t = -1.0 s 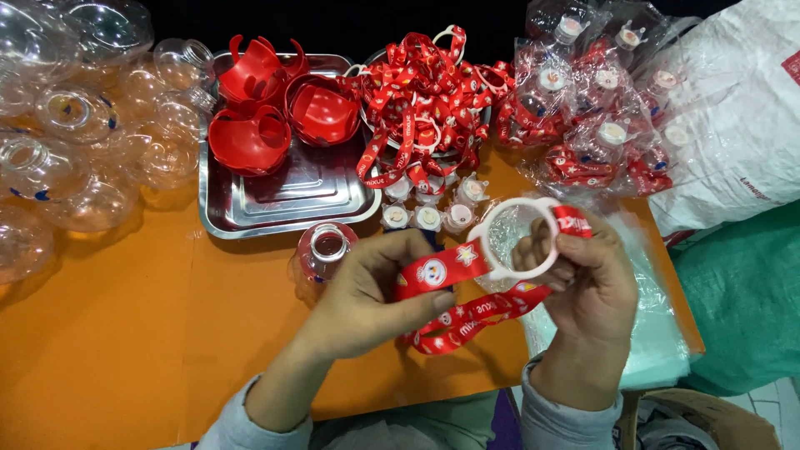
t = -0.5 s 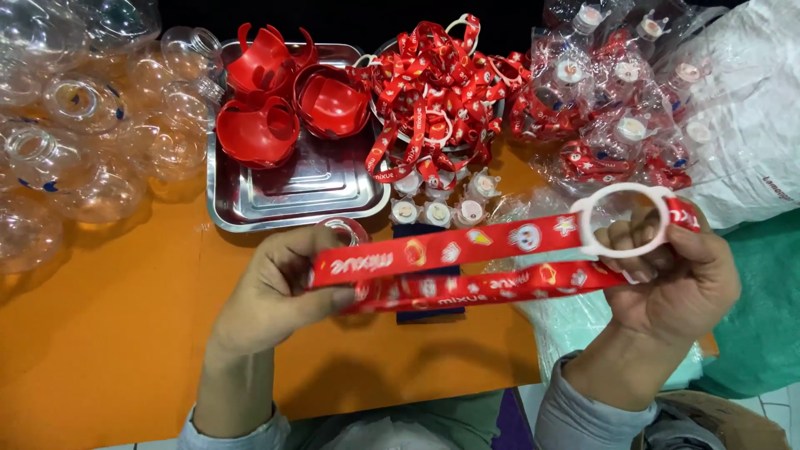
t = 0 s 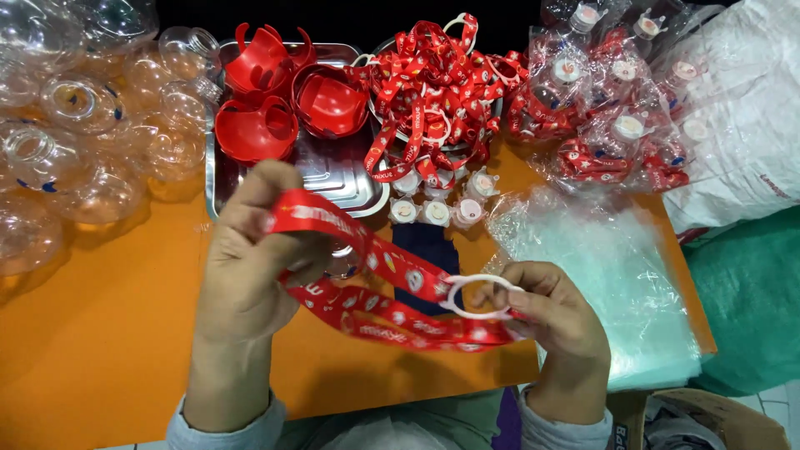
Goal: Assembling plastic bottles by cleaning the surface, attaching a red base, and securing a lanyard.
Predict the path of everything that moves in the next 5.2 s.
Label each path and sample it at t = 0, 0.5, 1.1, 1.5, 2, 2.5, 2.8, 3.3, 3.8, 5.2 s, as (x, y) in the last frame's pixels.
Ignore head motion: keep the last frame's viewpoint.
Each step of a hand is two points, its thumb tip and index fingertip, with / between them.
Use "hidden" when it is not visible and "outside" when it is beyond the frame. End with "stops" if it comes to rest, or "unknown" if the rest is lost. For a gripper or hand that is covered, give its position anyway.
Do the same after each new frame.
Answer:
red lanyard with white ring: (394, 275) (531, 287) (427, 285) (447, 294) (479, 283) (447, 242) (445, 242) (446, 223) (456, 235) (603, 237)
left hand: (313, 230)/(298, 205) (342, 200)/(349, 195) (324, 239)/(312, 182) (329, 331)/(340, 280) (475, 248)/(479, 266) (442, 174)/(429, 218) (440, 162)/(429, 211) (406, 142)/(403, 199) (468, 227)/(465, 217) (386, 316)/(408, 255)
right hand: (514, 297)/(496, 298) (750, 367)/(774, 344) (601, 277)/(577, 301) (621, 250)/(591, 256) (512, 240)/(482, 244) (488, 254)/(499, 204) (479, 247)/(499, 219) (513, 231)/(498, 214) (526, 201)/(510, 195) outside

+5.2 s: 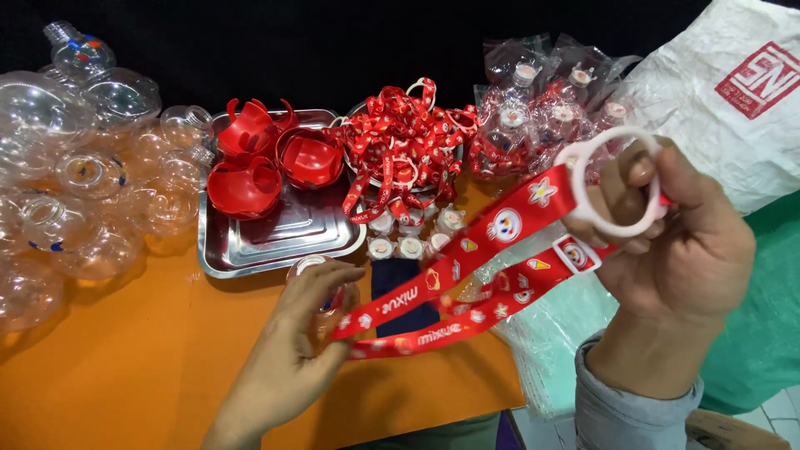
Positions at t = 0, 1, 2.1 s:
red lanyard with white ring: (506, 244) (449, 277) (441, 292)
left hand: (348, 334)/(364, 278) (422, 268)/(423, 286) (411, 262)/(389, 303)
right hand: (667, 159)/(631, 186) (495, 229)/(488, 252) (477, 241)/(472, 262)

